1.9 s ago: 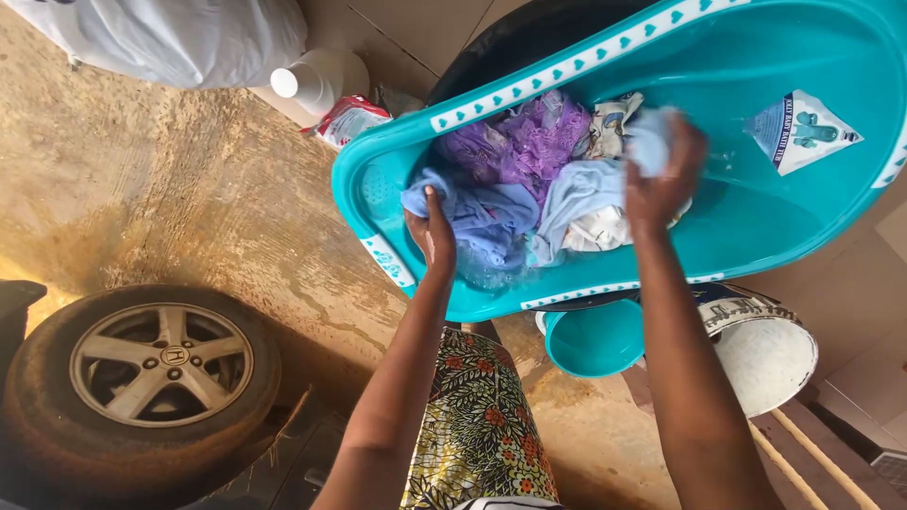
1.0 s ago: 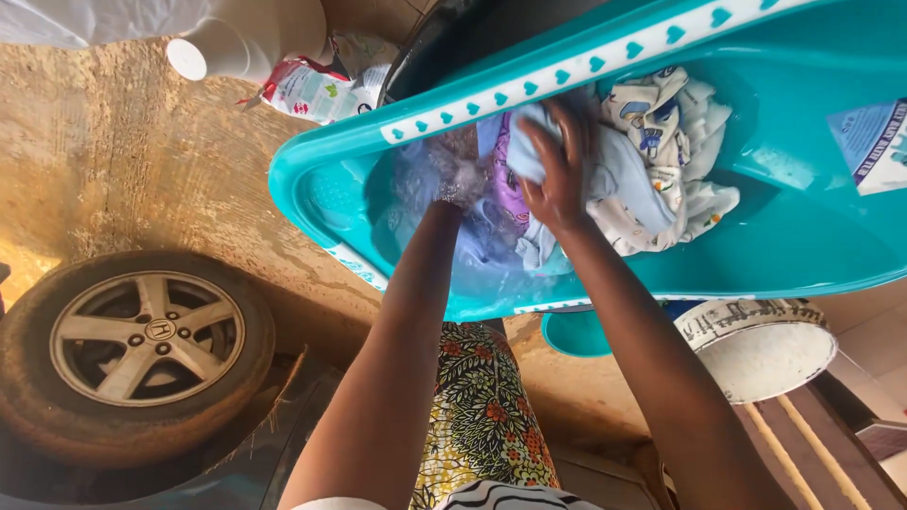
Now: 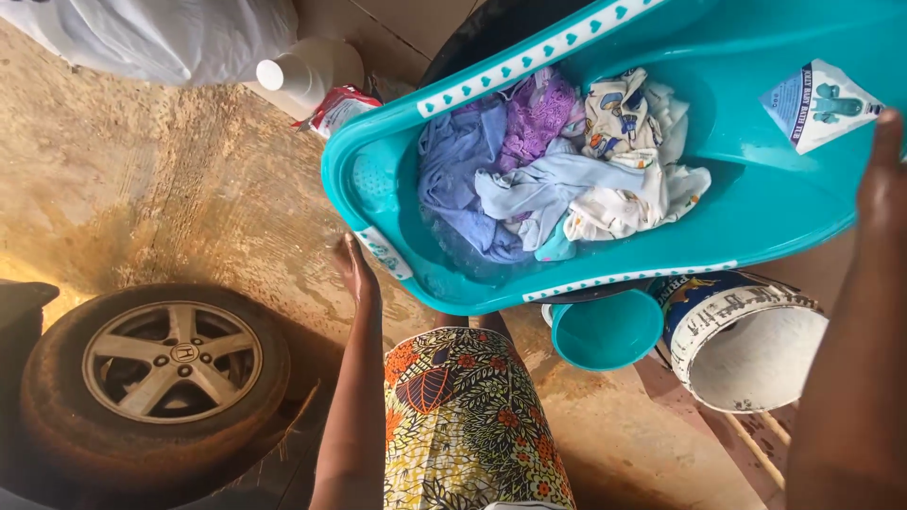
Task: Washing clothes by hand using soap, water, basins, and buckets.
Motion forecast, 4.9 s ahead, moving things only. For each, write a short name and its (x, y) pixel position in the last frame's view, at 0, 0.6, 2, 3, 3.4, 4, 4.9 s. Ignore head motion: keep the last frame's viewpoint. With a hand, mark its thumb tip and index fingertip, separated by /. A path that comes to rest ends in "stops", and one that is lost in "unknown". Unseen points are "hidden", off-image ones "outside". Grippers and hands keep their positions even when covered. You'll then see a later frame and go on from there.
teal baby bathtub: (609, 156) (592, 179) (526, 156) (544, 44) stops
white paint bucket: (744, 344) (744, 344) (744, 344) (744, 344) (789, 199) (782, 188) (739, 279)
black rectangular plastic container: hidden hidden (712, 274) (681, 175) (650, 186) (633, 179) (735, 276)
left hand: (351, 238)/(336, 237) (346, 252)/(358, 263) (365, 176)/(304, 159) (677, 214)/(682, 180) (678, 183)/(694, 158) (683, 176)/(695, 155) (536, 258)/(526, 256)
right hand: (875, 129)/(877, 153) (820, 113)/(861, 95) (660, 321)/(658, 318) (652, 184)/(673, 172) (637, 188)/(640, 188) (639, 178)/(615, 176) (748, 277)/(725, 266)

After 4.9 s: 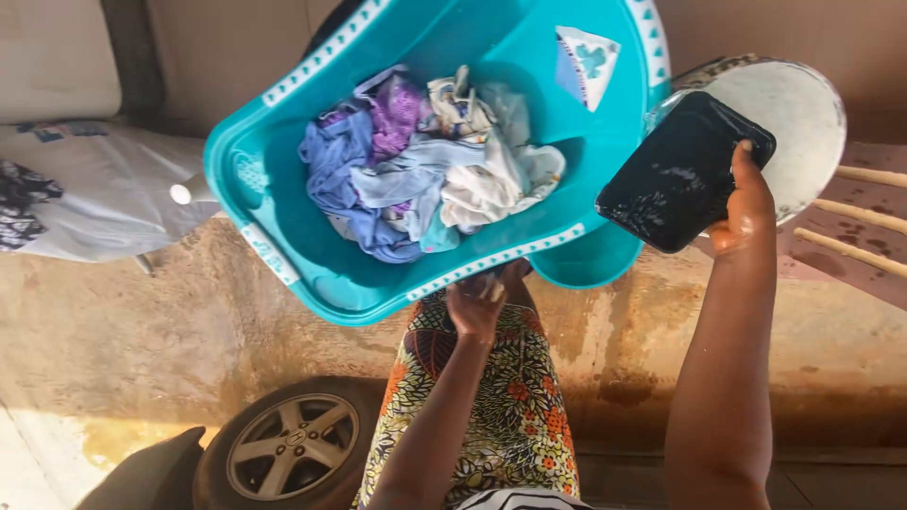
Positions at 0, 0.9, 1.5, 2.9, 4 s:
teal baby bathtub: (432, 149) (449, 158) (451, 164) (440, 128) (440, 128)
white paint bucket: (765, 135) (765, 135) (765, 135) (627, 135) (585, 106)
black rectangular plastic container: (685, 171) (459, 119) (474, 247) (618, 150) (575, 97)
left hand: (454, 283)/(473, 273) (426, 279)/(439, 272) (426, 297)/(432, 287) (583, 182)/(532, 158) (524, 74)/(539, 29)
right hand: (745, 142)/(715, 140) (492, 128)/(528, 115) (513, 248)/(519, 243) (613, 165)/(636, 167) (545, 120)/(578, 114)

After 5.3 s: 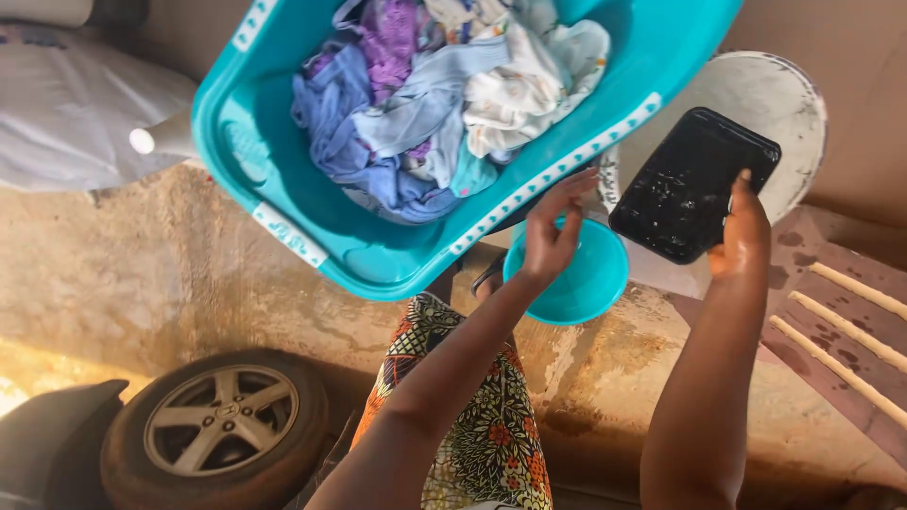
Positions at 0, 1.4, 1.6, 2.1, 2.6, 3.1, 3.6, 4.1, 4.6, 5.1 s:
white paint bucket: (737, 127) (696, 164) (677, 156) (701, 139) (759, 219) (617, 222) (599, 185) (583, 172) (658, 230) (612, 214)
black rectangular plastic container: (694, 184) (784, 196) (811, 200) (858, 183) (876, 325) (739, 334) (636, 279) (636, 272) (798, 374) (687, 300)
left hand: (588, 210)/(602, 180) (618, 214)/(595, 200) (603, 197)/(576, 177) (610, 165)/(603, 140) (616, 231)/(611, 176) (481, 207)/(492, 197) (490, 186)/(496, 185) (479, 182)/(501, 183) (518, 217)/(518, 164) (527, 186)/(544, 131)
right hand: (744, 174)/(716, 172) (779, 215)/(763, 203) (777, 208)/(748, 189) (804, 195)/(785, 210) (889, 332)/(854, 301) (737, 344)/(742, 315) (688, 303)/(709, 259) (678, 296)/(701, 251) (783, 375)/(782, 342) (671, 299)/(658, 287)

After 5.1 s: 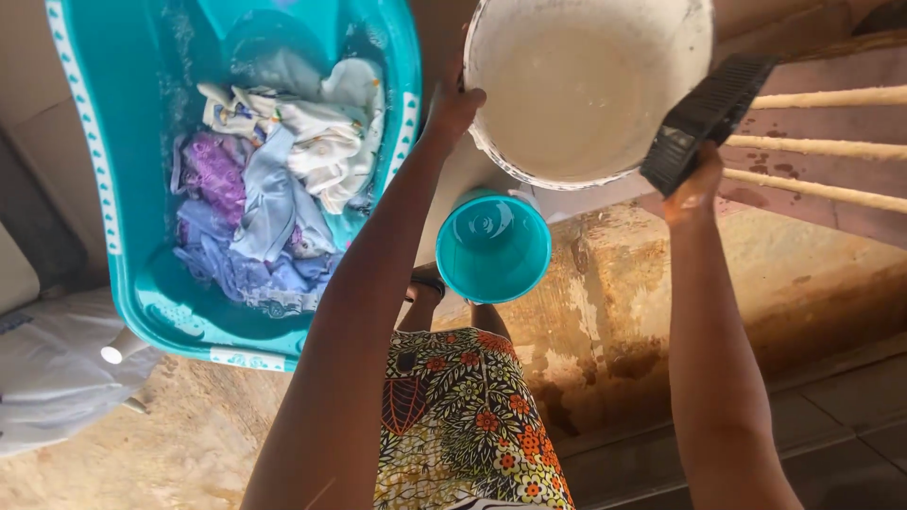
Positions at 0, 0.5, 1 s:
white paint bucket: (588, 78) (546, 78) (638, 93)
black rectangular plastic container: (706, 123) (640, 122) (606, 116)
left hand: (481, 97)/(470, 32) (460, 107)/(449, 40) (521, 258)/(505, 207)
right hand: (707, 137)/(684, 132) (634, 137)/(614, 129) (647, 151)/(703, 143)

